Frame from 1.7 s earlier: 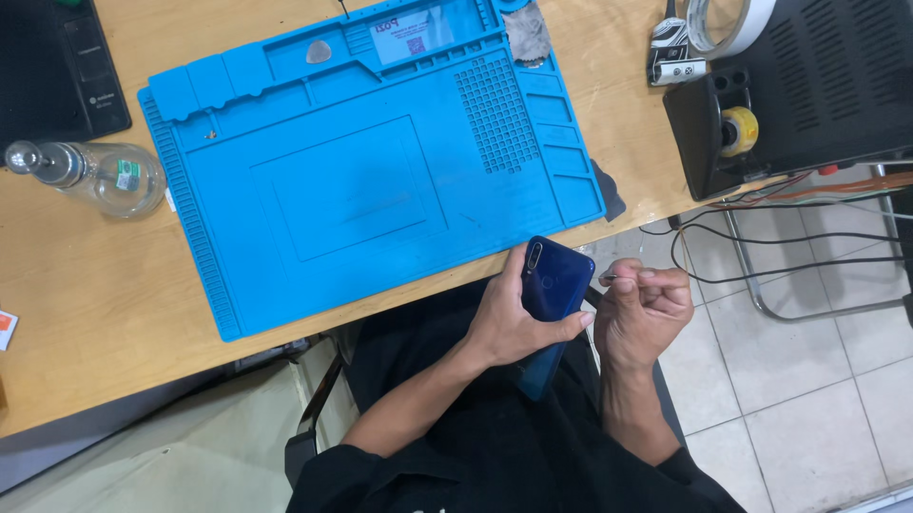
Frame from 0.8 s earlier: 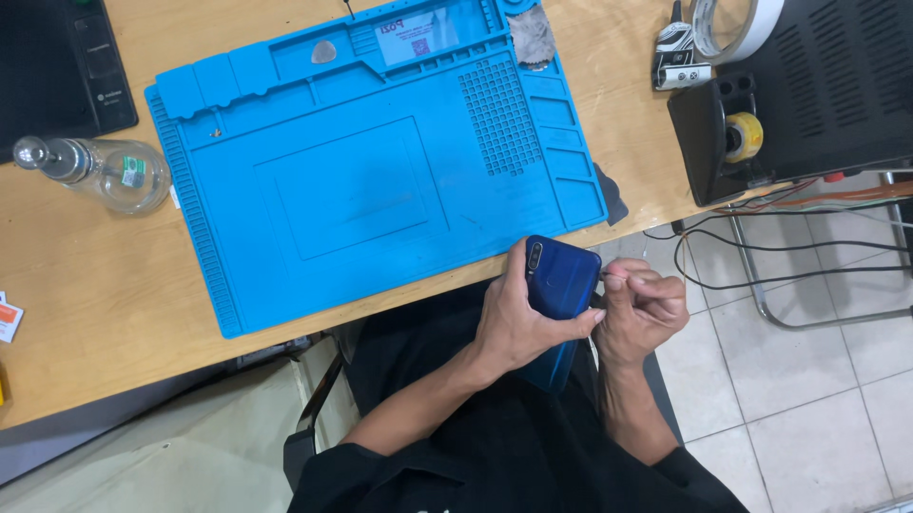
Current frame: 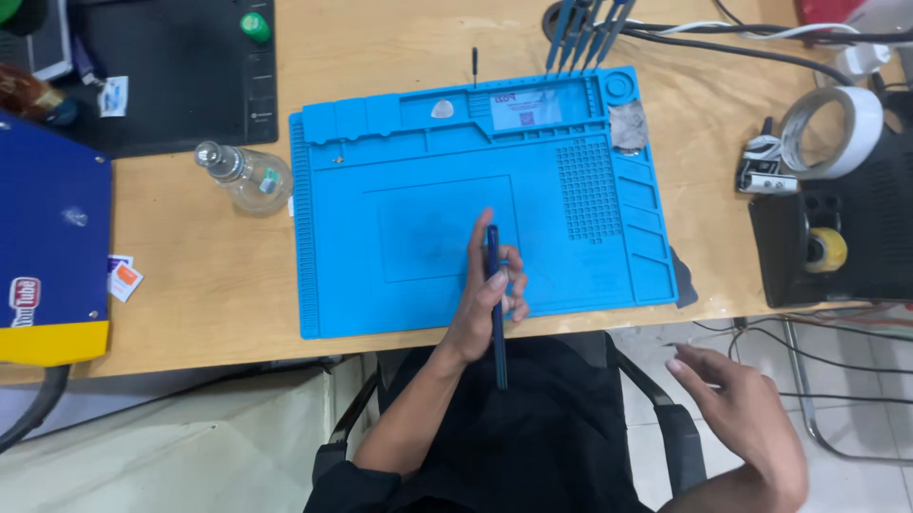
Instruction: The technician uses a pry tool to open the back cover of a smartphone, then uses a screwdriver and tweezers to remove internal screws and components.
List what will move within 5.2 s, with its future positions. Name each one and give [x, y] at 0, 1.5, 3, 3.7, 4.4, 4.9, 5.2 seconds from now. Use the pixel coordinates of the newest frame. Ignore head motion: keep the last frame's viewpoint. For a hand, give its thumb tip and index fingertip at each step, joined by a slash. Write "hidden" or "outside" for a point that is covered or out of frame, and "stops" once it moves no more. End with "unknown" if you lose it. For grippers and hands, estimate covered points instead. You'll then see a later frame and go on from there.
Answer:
blue smartphone: [496, 305] [515, 312] [550, 328] [433, 294] [448, 294] [456, 294] [457, 294]
left hand: [506, 286]/[491, 223] [461, 302]/[466, 287] [505, 374]/[493, 283] [388, 267]/[396, 257] [421, 270]/[414, 263] [435, 276]/[426, 268] [445, 283]/[432, 275]
right hand: [673, 368]/[684, 360] [513, 331]/[524, 290] [526, 346]/[519, 310] [470, 341]/[468, 316] [505, 336]/[490, 320] [505, 338]/[503, 327] [504, 330]/[504, 324]

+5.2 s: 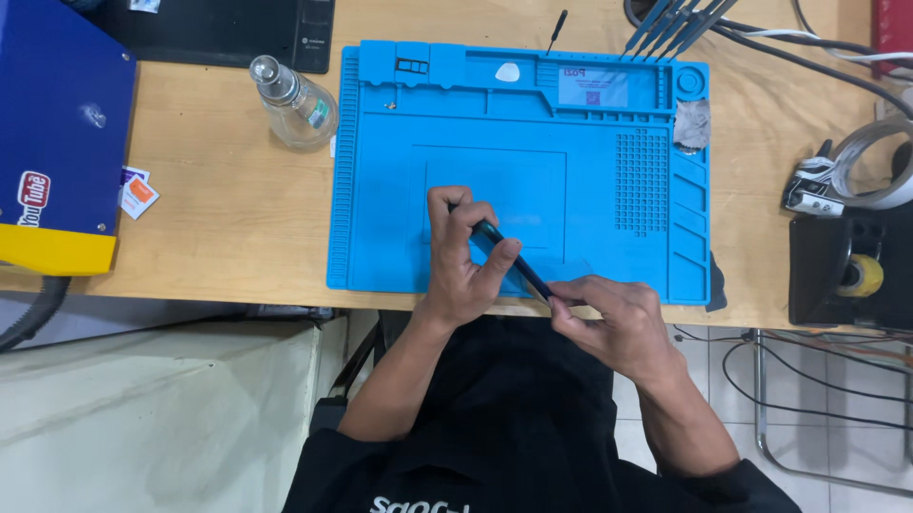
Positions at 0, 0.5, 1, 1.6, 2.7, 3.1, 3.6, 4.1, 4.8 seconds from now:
blue smartphone: [514, 261] [513, 268] [506, 262] [539, 286] [541, 271] [547, 268] [491, 242] [481, 252] [476, 251]
left hand: [516, 247]/[496, 237] [551, 310]/[546, 269] [497, 265]/[505, 230] [542, 313]/[554, 276] [532, 273]/[532, 240] [530, 270]/[552, 250] [447, 225]/[416, 192] [433, 185]/[452, 177] [430, 183]/[453, 181]
right hand: [549, 305]/[551, 299] [543, 291]/[546, 286] [533, 285]/[527, 287] [574, 275]/[565, 256] [590, 300]/[575, 291] [584, 288]/[567, 276] [563, 306]/[553, 296] [515, 314]/[515, 303] [503, 312]/[515, 313]

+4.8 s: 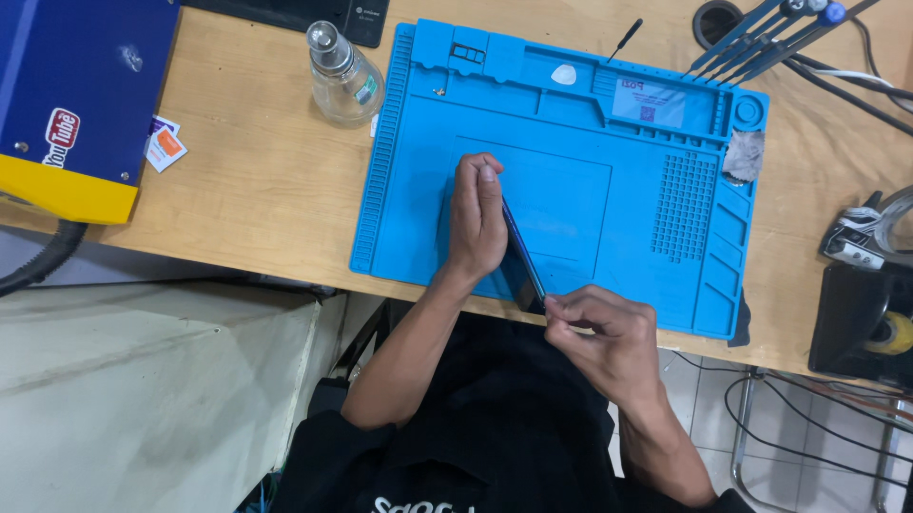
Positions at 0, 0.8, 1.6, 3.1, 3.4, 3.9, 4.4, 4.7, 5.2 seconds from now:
blue smartphone: [519, 254] [515, 255] [537, 216] [583, 265] [583, 266] [527, 251] [518, 252] stops
left hand: [483, 177]/[504, 178] [468, 181]/[497, 177] [570, 267]/[495, 165] [577, 282]/[586, 239] [565, 266]/[614, 249] [533, 261]/[492, 198] [530, 256]/[475, 202] stops
right hand: [537, 320]/[550, 323] [484, 202]/[494, 177] [579, 246]/[587, 235] [619, 282]/[591, 250] [638, 291]/[624, 296] [592, 293]/[583, 286] [584, 303]/[576, 302] [584, 309]/[578, 310] [588, 311]/[582, 312]

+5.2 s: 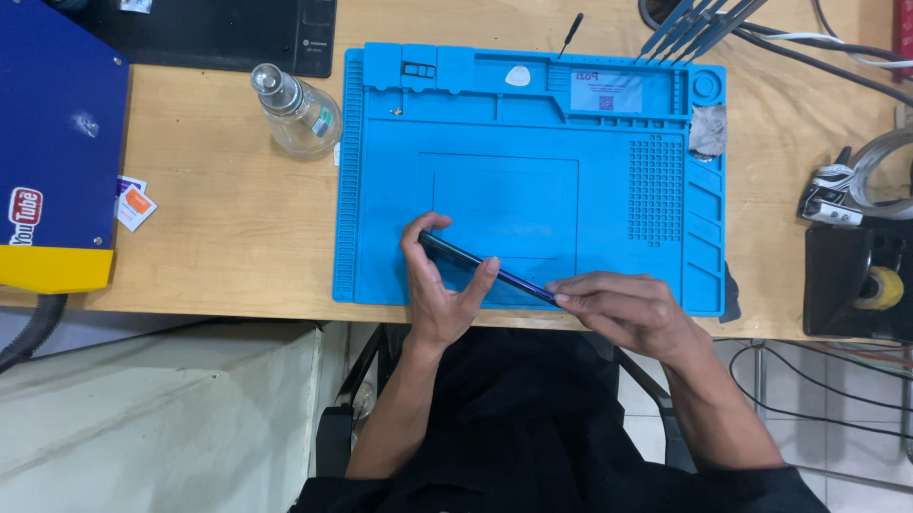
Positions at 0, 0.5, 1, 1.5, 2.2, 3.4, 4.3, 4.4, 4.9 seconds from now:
blue smartphone: [488, 268] [488, 269] [488, 271] [490, 272] [476, 266] [484, 267] [473, 266] [469, 260] [464, 239]
left hand: [498, 270]/[442, 225] [496, 270]/[443, 228] [473, 260]/[442, 225] [447, 254]/[444, 226] [439, 252]/[443, 232] [438, 249]/[435, 226] [444, 257]/[424, 252] [447, 258]/[426, 251] [501, 244]/[472, 235]
right hand: [564, 313]/[558, 315] [563, 315]/[566, 320] [572, 318]/[556, 317] [564, 318]/[553, 320] [499, 277]/[491, 275] [555, 304]/[538, 294] [497, 286]/[492, 279] [485, 277]/[479, 270] [504, 271]/[504, 259]

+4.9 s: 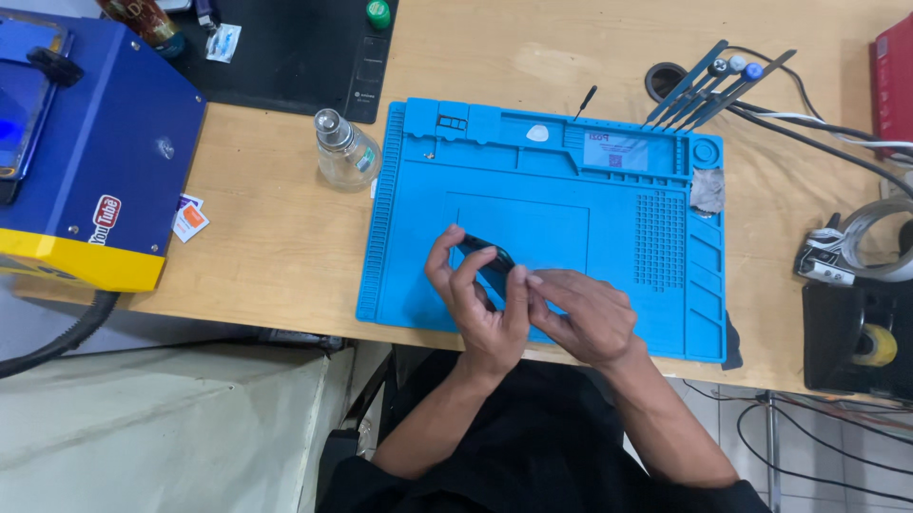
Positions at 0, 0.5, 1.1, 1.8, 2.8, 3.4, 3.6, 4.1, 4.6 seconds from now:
blue smartphone: [489, 268] [529, 287] [528, 290] [523, 295] [550, 316] [500, 291] [506, 288] [508, 289] [499, 296]
blue phone back cover: hidden hidden hidden [528, 288] [555, 306] [512, 280] stops
left hand: [522, 275]/[497, 265] [567, 310]/[552, 313] [571, 325]/[558, 326] [559, 329]/[545, 325] [579, 357]/[570, 339] [530, 332]/[513, 294] [538, 328]/[521, 289] [535, 325]/[525, 284] [518, 336]/[506, 293]
right hand: [523, 300]/[524, 288] [564, 322]/[559, 298] [557, 320]/[562, 310] [559, 318]/[556, 314] [555, 321]/[534, 287] [530, 323]/[518, 289] [534, 316]/[523, 288] [544, 309]/[528, 282] [547, 304]/[534, 286]

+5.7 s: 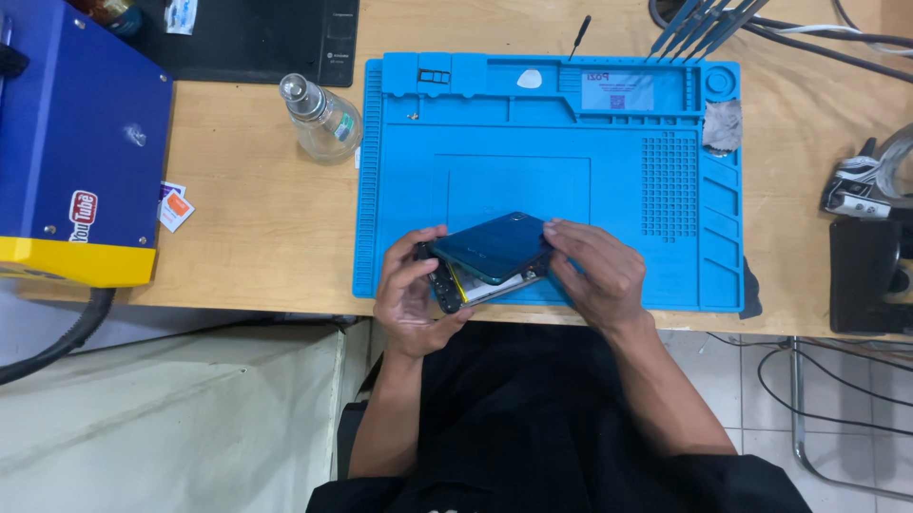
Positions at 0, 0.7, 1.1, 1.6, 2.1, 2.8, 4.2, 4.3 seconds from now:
blue smartphone: [488, 274] [540, 243] [541, 238] [547, 232] [543, 233] stops
blue phone back cover: [494, 247] [542, 233] [542, 231] [547, 229] [543, 231] [540, 232] stops
dark precision screwdriver: [692, 26] [692, 26] [692, 26] [692, 26] [692, 26] [739, 10] [624, 262] [623, 264]
left hand: [479, 319]/[438, 270] [494, 289]/[489, 211] [510, 293]/[509, 224] [522, 279]/[533, 242] [520, 280]/[529, 223] [521, 284]/[522, 218] [522, 268]/[517, 227] [521, 268]/[518, 226]
right hand: [553, 250]/[543, 245] [600, 250]/[594, 249] [585, 262]/[586, 256] [627, 221]/[639, 194] [657, 56]/outside [690, 47]/outside [594, 278]/[666, 277] [594, 280]/[666, 280]

